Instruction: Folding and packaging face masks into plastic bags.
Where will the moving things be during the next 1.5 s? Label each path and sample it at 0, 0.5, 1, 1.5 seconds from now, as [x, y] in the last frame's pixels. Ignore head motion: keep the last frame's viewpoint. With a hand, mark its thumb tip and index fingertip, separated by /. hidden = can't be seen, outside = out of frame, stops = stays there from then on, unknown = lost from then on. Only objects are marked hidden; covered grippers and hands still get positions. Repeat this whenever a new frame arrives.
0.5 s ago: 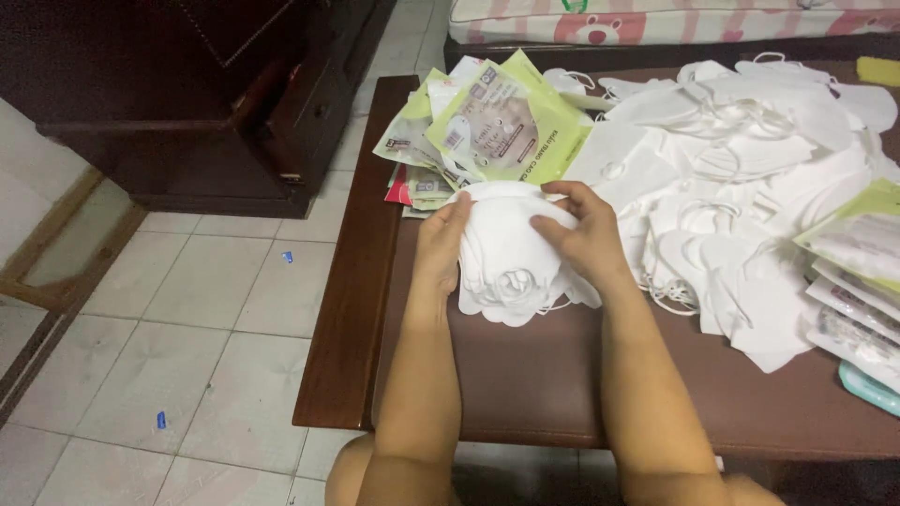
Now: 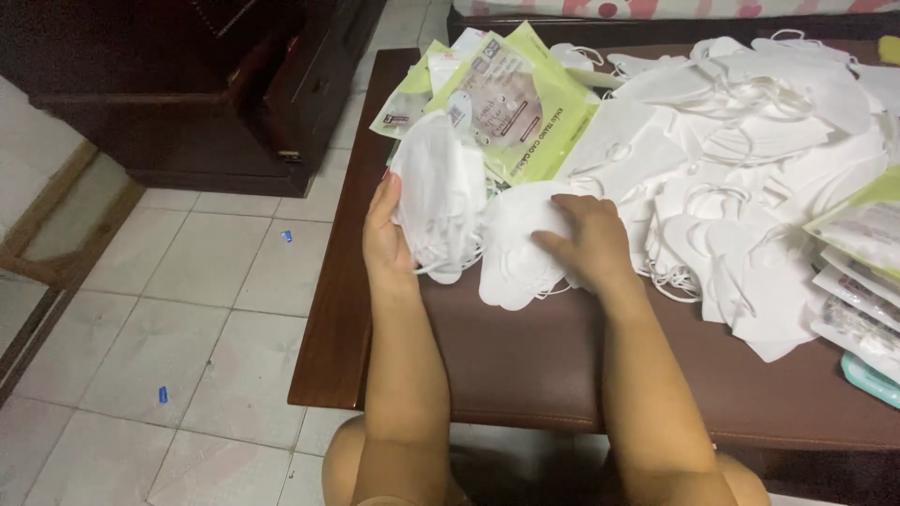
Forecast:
stack of white face masks: [439, 194] [453, 200] [472, 207] [491, 214]
single white face mask: [526, 233] [526, 233] [548, 213] [519, 213]
left hand: [394, 175]/[399, 177] [410, 178]/[412, 178] [426, 179]/[426, 178] [454, 180]/[460, 183]
right hand: [540, 236]/[556, 202] [537, 227]/[561, 181] [582, 193]/[586, 184] [566, 186]/[568, 179]

